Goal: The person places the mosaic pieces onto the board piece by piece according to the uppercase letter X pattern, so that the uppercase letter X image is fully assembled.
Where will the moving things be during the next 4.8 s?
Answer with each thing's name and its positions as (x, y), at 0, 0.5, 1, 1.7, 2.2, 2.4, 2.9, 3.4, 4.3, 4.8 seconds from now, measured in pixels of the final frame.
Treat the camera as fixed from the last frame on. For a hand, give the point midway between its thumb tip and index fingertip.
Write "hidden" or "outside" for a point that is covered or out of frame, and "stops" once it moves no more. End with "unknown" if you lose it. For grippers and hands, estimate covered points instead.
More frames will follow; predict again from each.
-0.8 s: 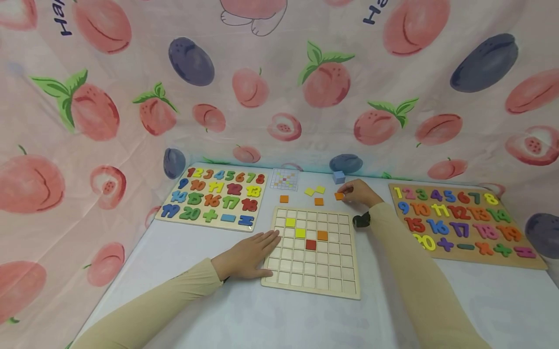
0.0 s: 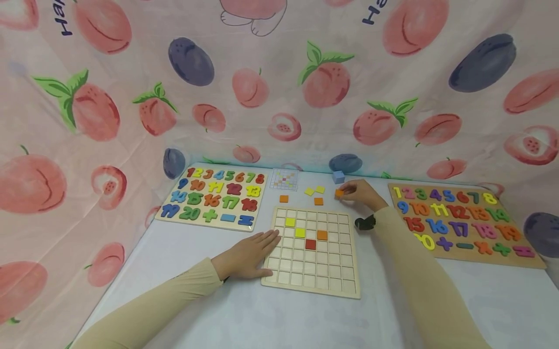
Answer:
orange square tile: (339, 193) (335, 197) (336, 206) (334, 224) stops
right hand: (341, 195) (337, 198) (337, 209) (336, 225) (336, 227) (336, 227) (336, 226) (335, 224) (332, 194) (323, 196)

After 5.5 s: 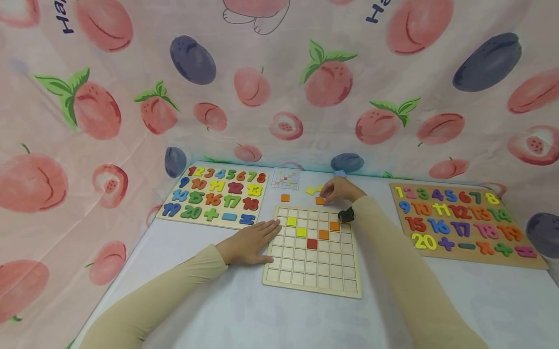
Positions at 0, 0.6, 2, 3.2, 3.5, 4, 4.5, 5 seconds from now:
orange square tile: (321, 201) (325, 201) (329, 200) (329, 201) (324, 208) (311, 226) (301, 239) (300, 250)
right hand: (323, 200) (327, 201) (331, 201) (331, 202) (325, 210) (313, 227) (303, 242) (302, 252)

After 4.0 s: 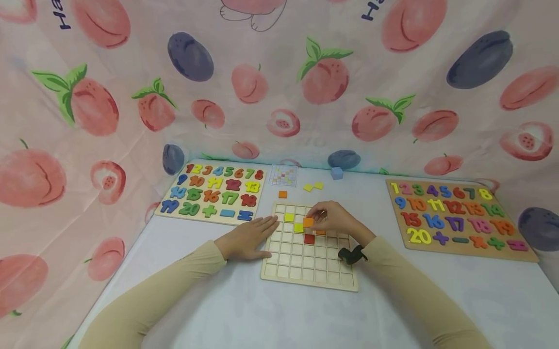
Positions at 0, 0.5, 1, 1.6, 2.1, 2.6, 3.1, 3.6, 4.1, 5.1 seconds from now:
orange square tile: (308, 222) (299, 235) (297, 246) stops
right hand: (310, 223) (301, 237) (300, 248) (301, 247) (303, 238) (304, 212) (293, 193) (288, 190) (286, 193) (290, 196)

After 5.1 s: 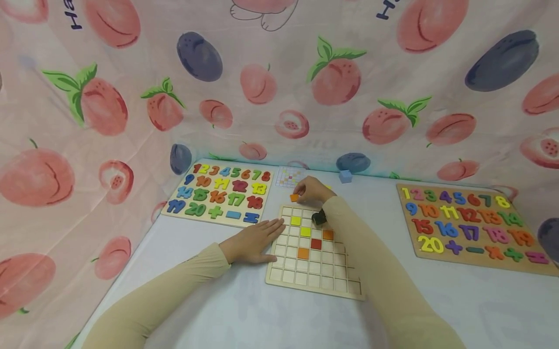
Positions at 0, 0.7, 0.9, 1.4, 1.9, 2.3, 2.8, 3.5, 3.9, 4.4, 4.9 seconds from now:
orange square tile: (295, 198) (300, 199) (300, 198) (302, 204) (303, 222) (301, 241) (294, 255) (291, 262) stops
right hand: (296, 199) (302, 200) (303, 199) (303, 206) (304, 224) (303, 242) (296, 257) (293, 262) (292, 260) (297, 256) (304, 235)

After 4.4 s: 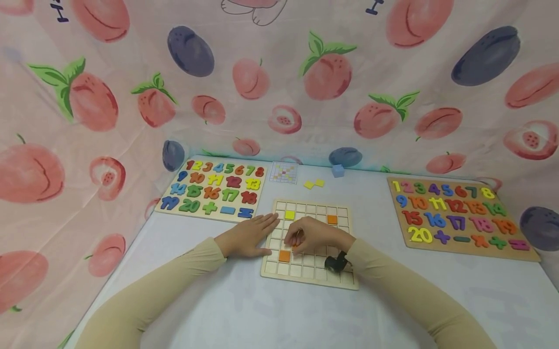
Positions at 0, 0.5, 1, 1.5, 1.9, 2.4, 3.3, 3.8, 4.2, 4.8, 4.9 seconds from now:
yellow square tile: (320, 182) (320, 182) (320, 182) (320, 182) (320, 182) (319, 183) (324, 190) (324, 190) (325, 191) (331, 190) (334, 193)
right hand: (291, 250) (297, 229) (312, 191) (319, 173) (319, 176) (319, 183) (324, 190) (327, 191) (327, 191) (333, 192) (335, 195)

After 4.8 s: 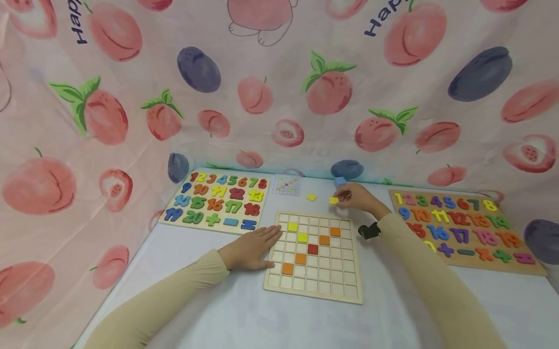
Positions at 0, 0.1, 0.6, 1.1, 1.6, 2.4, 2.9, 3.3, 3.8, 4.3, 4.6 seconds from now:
yellow square tile: (334, 201) (336, 204) (333, 224) (328, 248) (326, 258) stops
right hand: (336, 202) (337, 205) (335, 225) (331, 250) (328, 260) (328, 260) (328, 240) (324, 211) (314, 194) stops

